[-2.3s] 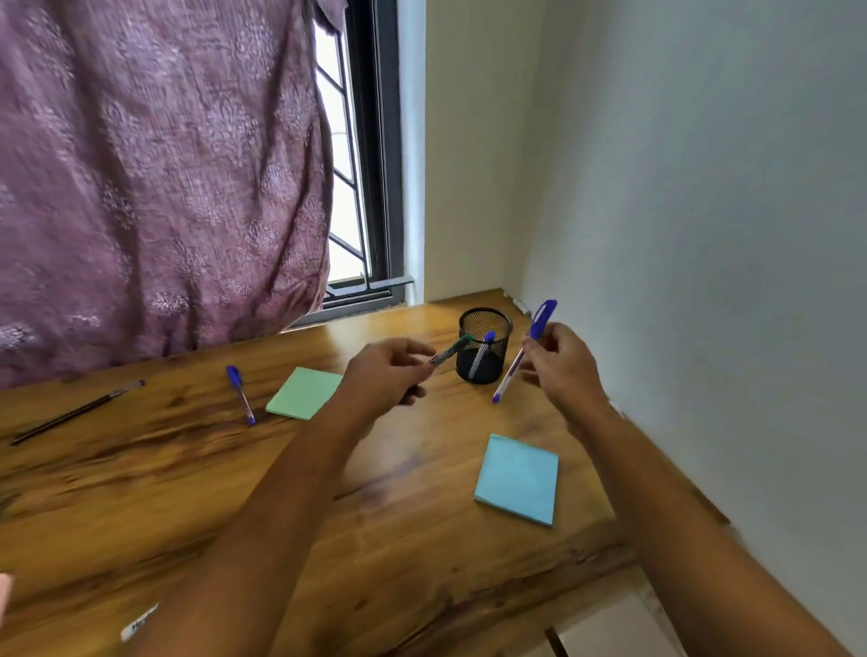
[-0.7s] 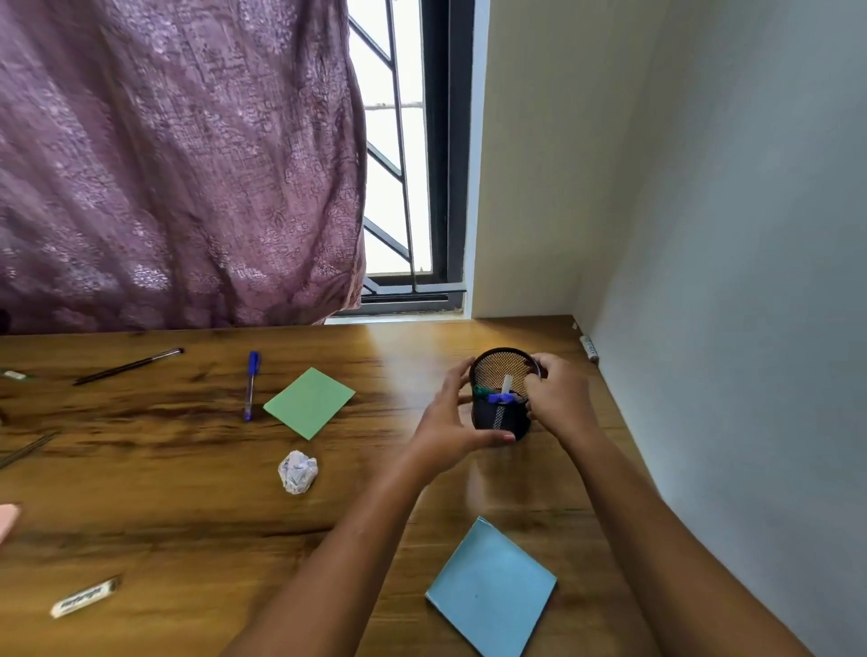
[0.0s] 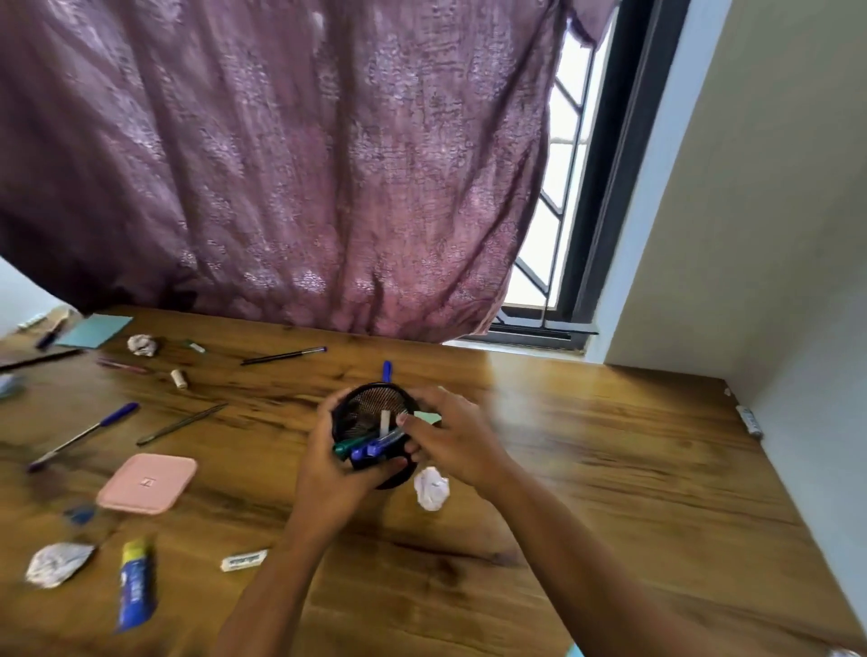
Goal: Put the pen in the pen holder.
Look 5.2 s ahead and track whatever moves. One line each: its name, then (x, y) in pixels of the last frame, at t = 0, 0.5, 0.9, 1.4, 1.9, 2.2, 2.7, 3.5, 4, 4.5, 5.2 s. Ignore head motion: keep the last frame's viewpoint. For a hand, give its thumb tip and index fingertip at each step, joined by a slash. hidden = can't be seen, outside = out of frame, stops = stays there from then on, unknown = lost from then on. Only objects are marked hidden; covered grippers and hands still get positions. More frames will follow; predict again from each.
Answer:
black mesh pen holder: (375, 433) (285, 422) (288, 427) stops
green-capped pen: (352, 444) (251, 424) (248, 424) (246, 423) (246, 423) (246, 423) (246, 423) (246, 423) hidden hidden hidden
clear pen with blue cap: (387, 374) (387, 374) (383, 377) (348, 361) (306, 331) (305, 387) (288, 401) hidden hidden hidden hidden
slim grey pen: (182, 424) (182, 424) (182, 424) (200, 417) (192, 359) (243, 366) (264, 412) (248, 414) (248, 414) hidden hidden
clear pen with blue cap: (84, 435) (84, 435) (84, 435) (84, 435) (84, 435) (84, 435) (84, 435) (84, 435) (84, 435) (84, 435) (145, 383)
left hand: (399, 468)/(360, 394) (300, 456)/(278, 383) (291, 456)/(283, 384) (200, 420)/(201, 406) (193, 365)/(186, 337) (259, 390)/(243, 336) (258, 394)/(269, 390) (169, 482)/(170, 471) outside outside (86, 399)/(89, 400)
right hand: (399, 412)/(394, 395) (371, 402)/(368, 397) (377, 395)/(381, 389) (328, 374)/(342, 368) (302, 341)/(292, 307) (301, 394)/(284, 355) (275, 391)/(253, 380) (209, 482)/(187, 481) (65, 556)/(46, 556) (69, 507)/(75, 493) (192, 383)/(195, 381)

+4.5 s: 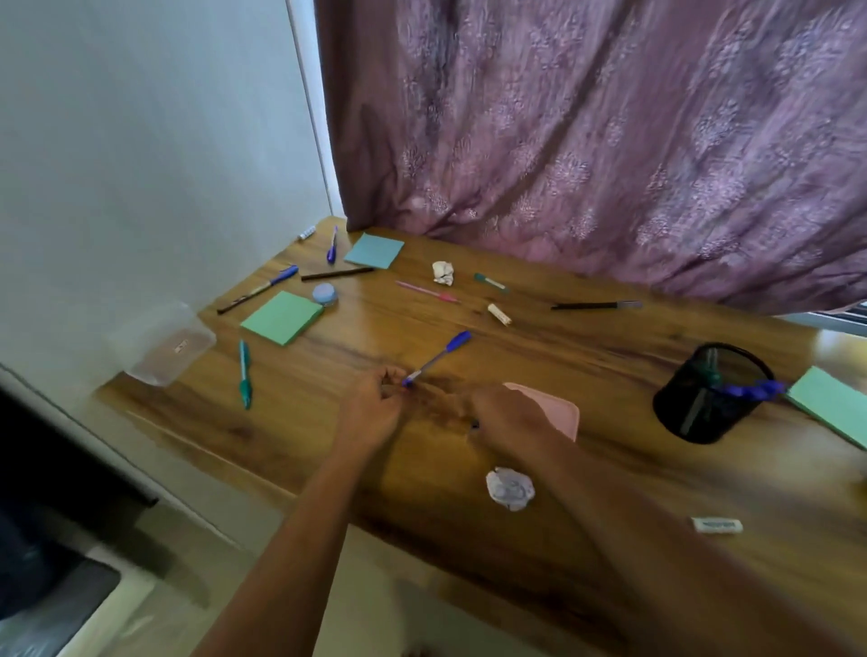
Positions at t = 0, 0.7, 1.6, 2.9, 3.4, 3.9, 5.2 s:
clear pen with blue cap: (438, 358) (458, 312) (459, 293) (553, 299) (666, 302) (661, 326) (698, 333)
black pen with clear cap: (596, 305) (596, 305) (569, 305) (609, 286) (764, 307) (710, 347) (779, 332)
small green pencil lead case: (490, 282) (490, 282) (490, 282) (589, 273) (743, 341) hidden hidden
left hand: (410, 386)/(412, 380) (443, 322)/(449, 324) (467, 288)/(475, 288) (578, 267)/(588, 275) (708, 279)/(714, 254) (699, 318)/(710, 293) (737, 327)/(741, 312)
right hand: (472, 428)/(464, 415) (543, 321)/(538, 320) (552, 301)/(557, 309) (591, 270)/(595, 279) (751, 335)/(742, 316) (728, 356)/(718, 344) (765, 300)/(753, 310)

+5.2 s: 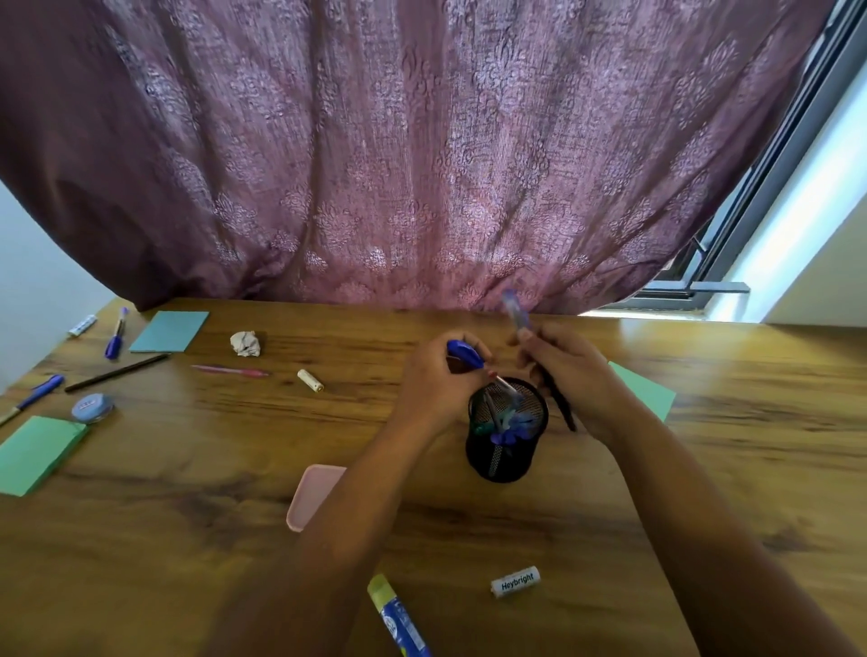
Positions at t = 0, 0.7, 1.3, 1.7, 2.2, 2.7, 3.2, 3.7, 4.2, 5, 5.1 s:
clear pen with blue cap: (486, 370) (482, 392) (474, 402) (488, 413) hidden hidden hidden hidden hidden hidden hidden
black pen with clear cap: (540, 363) (517, 366) (508, 392) (513, 405) (500, 421) hidden hidden hidden hidden hidden hidden
pink pen: (230, 370) (230, 370) (230, 370) (230, 370) (230, 370) (230, 370) (214, 367) (147, 360) (98, 374) hidden hidden
solid black pen: (117, 373) (117, 373) (117, 373) (117, 373) (117, 373) (117, 373) (117, 373) (117, 373) (105, 382) (122, 343) (114, 344)
blue-capped pen with patterned barrel: (24, 404) (24, 404) (24, 404) (24, 404) (24, 404) (24, 404) (24, 404) (24, 404) (24, 404) (13, 421) (21, 422)
left hand: (495, 372)/(489, 361) (484, 386)/(478, 378) (473, 369)/(483, 384) (483, 382)/(490, 403) (485, 390)/(488, 391) (301, 401)/(318, 402) (34, 431)/(47, 432) outside outside outside outside
right hand: (518, 335)/(508, 350) (518, 371)/(512, 309) (524, 355)/(519, 362) (521, 376)/(512, 371) (492, 387)/(489, 385) (350, 343)/(343, 356) (210, 367)/(212, 350) (131, 360)/(134, 353) (97, 378)/(104, 377) (102, 348)/(116, 347) (89, 351)/(105, 353)

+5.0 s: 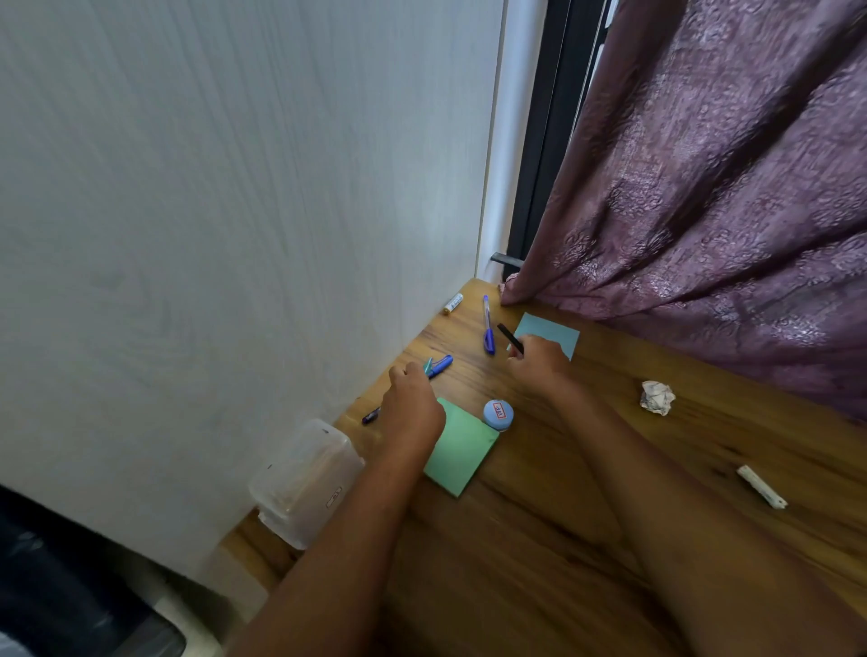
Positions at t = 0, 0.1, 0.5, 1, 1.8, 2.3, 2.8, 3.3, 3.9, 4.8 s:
pink pen: hidden hidden hidden (531, 347) (615, 355) (690, 362) outside hidden hidden outside
solid black pen: (518, 345) (510, 344) (492, 321) (522, 323) (504, 324) (697, 322) outside outside outside outside
teal pen: (427, 370) (419, 369) (436, 355) (449, 354) (428, 337) (527, 344) outside outside outside outside
blue-capped pen with patterned barrel: (408, 389) (408, 389) (442, 361) (469, 345) (444, 339) (558, 341) outside outside outside hidden
clear pen with blue cap: (488, 325) (488, 325) (488, 325) (488, 325) (486, 326) (592, 361) outside outside outside hidden
left hand: (424, 397)/(417, 367) (415, 393)/(410, 368) (436, 359)/(426, 355) (465, 344)/(477, 354) (449, 333)/(453, 336) (574, 335)/(566, 335) outside outside outside outside
right hand: (512, 349)/(513, 348) (499, 348)/(500, 350) (466, 322)/(465, 327) (488, 304)/(481, 315) (490, 331)/(505, 338) (658, 304)/(652, 331) outside outside outside outside

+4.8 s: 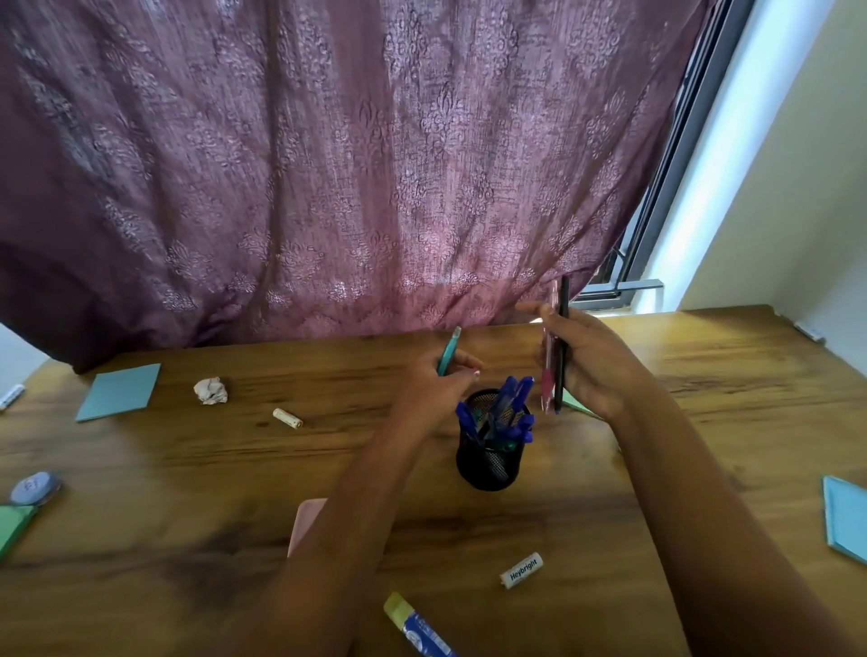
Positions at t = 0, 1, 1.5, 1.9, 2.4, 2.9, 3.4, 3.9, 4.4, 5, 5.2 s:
black pen with clear cap: (504, 398) (504, 398) (504, 398) (504, 398) (504, 398) (504, 398) (504, 398) (504, 398) (504, 398) (504, 398) (481, 397)
pink pen: (549, 350) (481, 375) (483, 421) (485, 434) (478, 439) stops
solid black pen: (561, 345) (586, 362) (548, 360) (566, 371) (540, 407) (529, 391) (543, 380) (524, 400) (526, 407) (526, 407) hidden
teal pen: (447, 356) (438, 339) (480, 400) (485, 415) (419, 411) (417, 369) (421, 375) (446, 406) (447, 354) (540, 371) (525, 400)
blue-capped pen with patterned barrel: (519, 400) (519, 400) (519, 400) (519, 400) (519, 400) (519, 400) (519, 400) (519, 400) (519, 400) (519, 400) (500, 390)
left hand: (474, 371)/(481, 366) (462, 356)/(462, 353) (480, 412)/(474, 396) (488, 437)/(497, 416) (458, 405)/(462, 394) (413, 345)/(435, 355) (419, 357)/(431, 363) (445, 387)/(450, 395) (410, 345)/(427, 353) (487, 462)/(466, 395) (516, 467)/(480, 399)
right hand: (538, 309)/(516, 312) (538, 343)/(540, 346) (541, 317)/(520, 332) (559, 318)/(540, 336) (549, 417)/(522, 400) (552, 382)/(523, 374) (544, 363)/(538, 341) (529, 410)/(520, 407) (495, 358)/(486, 355) (562, 321)/(552, 328) (534, 370)/(528, 380)

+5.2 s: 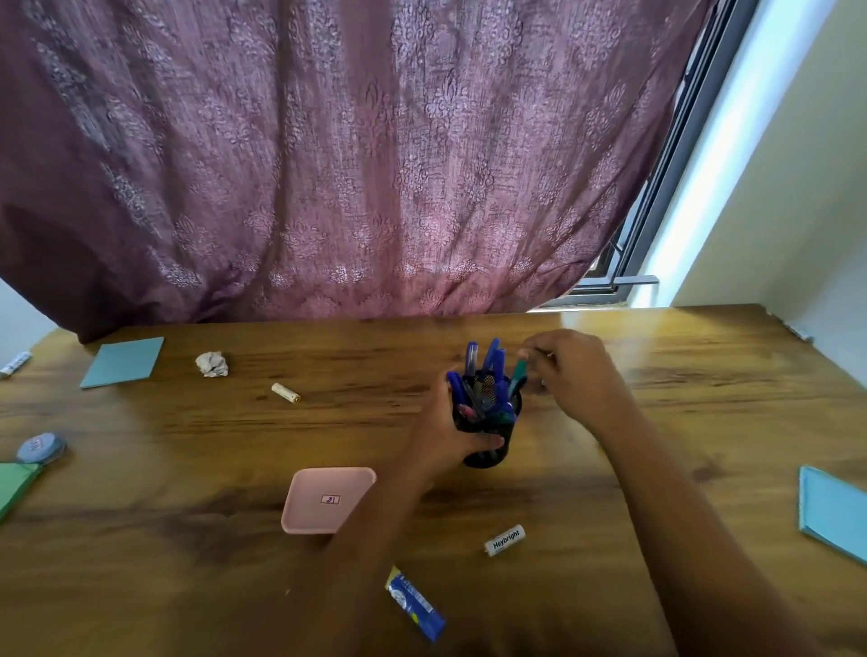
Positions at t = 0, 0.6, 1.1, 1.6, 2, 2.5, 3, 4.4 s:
black mesh pen holder: (486, 421) (474, 418) (437, 475) outside outside outside outside outside
black pen with clear cap: (470, 364) (454, 362) (413, 402) outside outside (760, 655) outside outside
pink pen: (469, 413) (452, 412) (394, 478) outside outside outside outside outside
teal pen: (515, 379) (485, 417) (433, 486) outside outside outside outside hidden
blue-capped pen with patterned barrel: (489, 360) (478, 356) (455, 392) (334, 643) outside outside outside hidden
left hand: (504, 442)/(472, 377) (507, 432)/(463, 388) (443, 511)/(421, 433) outside outside outside outside outside
right hand: (525, 350)/(519, 360) (500, 422)/(499, 357) (402, 532)/(431, 416) outside outside outside outside outside

